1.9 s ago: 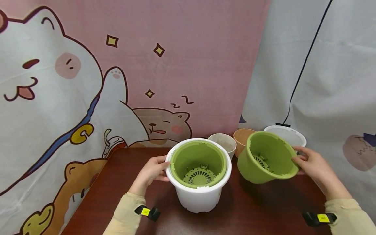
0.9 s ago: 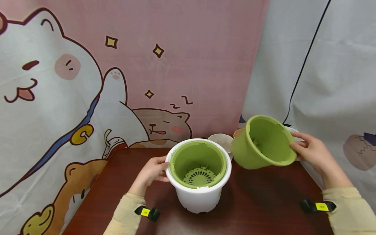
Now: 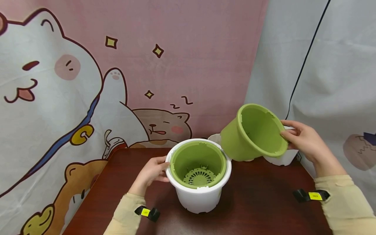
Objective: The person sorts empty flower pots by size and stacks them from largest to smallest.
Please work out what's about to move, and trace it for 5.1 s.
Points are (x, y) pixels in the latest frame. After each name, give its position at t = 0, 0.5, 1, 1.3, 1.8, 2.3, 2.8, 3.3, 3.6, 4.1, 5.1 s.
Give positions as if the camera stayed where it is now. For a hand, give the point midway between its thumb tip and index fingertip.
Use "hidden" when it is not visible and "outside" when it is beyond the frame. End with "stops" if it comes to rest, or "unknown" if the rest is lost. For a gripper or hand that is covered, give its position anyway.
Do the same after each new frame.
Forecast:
smaller green flower pot: (254, 133) (244, 131) (234, 129) (229, 130) (220, 134) (214, 140) (211, 146) (208, 151) (206, 153) (203, 155) (200, 159)
right hand: (286, 127) (276, 122) (264, 120) (258, 120) (248, 122) (240, 126) (233, 131) (230, 136) (228, 138) (224, 140) (219, 142)

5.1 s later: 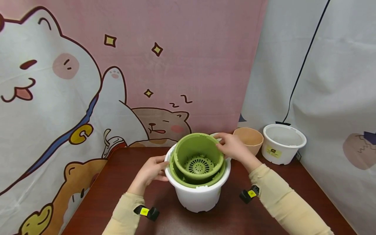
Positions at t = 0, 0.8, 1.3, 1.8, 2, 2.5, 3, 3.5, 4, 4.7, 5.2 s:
right hand: (219, 141) (216, 144) (216, 145) (216, 145) (216, 145) (219, 143) (221, 144) (225, 143) (229, 144) (237, 146) (242, 149)

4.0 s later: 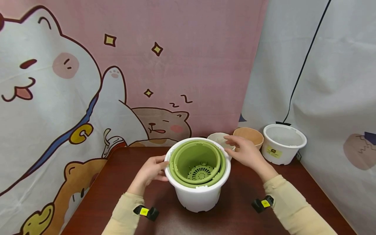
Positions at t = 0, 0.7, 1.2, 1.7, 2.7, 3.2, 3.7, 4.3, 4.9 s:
right hand: (229, 144) (237, 146) (242, 149) (249, 152) (264, 154) (272, 155) (278, 155) (282, 148) (283, 145)

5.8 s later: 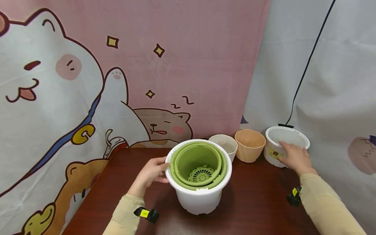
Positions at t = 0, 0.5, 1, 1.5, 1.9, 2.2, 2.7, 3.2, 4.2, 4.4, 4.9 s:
small white flower pot with yellow label: (287, 147) (286, 147) (285, 151) (285, 153) (287, 154) (290, 156) (292, 156) (294, 154) (295, 143) (295, 141) (290, 136)
right hand: (284, 150) (283, 151) (285, 154) (288, 157) (290, 158) (294, 159) (298, 159) (301, 157) (304, 147) (304, 146) (302, 142)

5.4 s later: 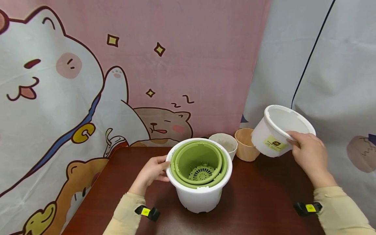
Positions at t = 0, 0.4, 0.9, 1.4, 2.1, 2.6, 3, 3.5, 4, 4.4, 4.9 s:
small white flower pot with yellow label: (282, 131) (274, 128) (262, 124) (253, 122) (242, 119) (233, 120) (227, 120) (220, 123) (213, 128) (208, 133) (203, 139)
right hand: (294, 138) (286, 135) (275, 132) (266, 131) (256, 129) (249, 129) (244, 131) (236, 135) (233, 138) (226, 145) (223, 150)

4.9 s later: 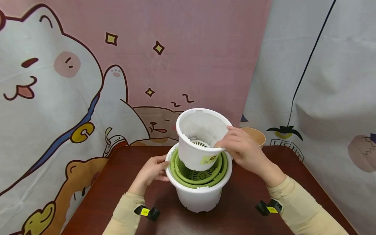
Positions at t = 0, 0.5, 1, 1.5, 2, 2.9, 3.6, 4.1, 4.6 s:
small white flower pot with yellow label: (203, 139) (200, 146) (197, 151) (197, 153) (196, 153) (198, 153) (198, 153) (198, 154) (198, 156)
right hand: (223, 150) (221, 155) (219, 159) (218, 162) (217, 163) (218, 162) (219, 161) (218, 164) (217, 166)

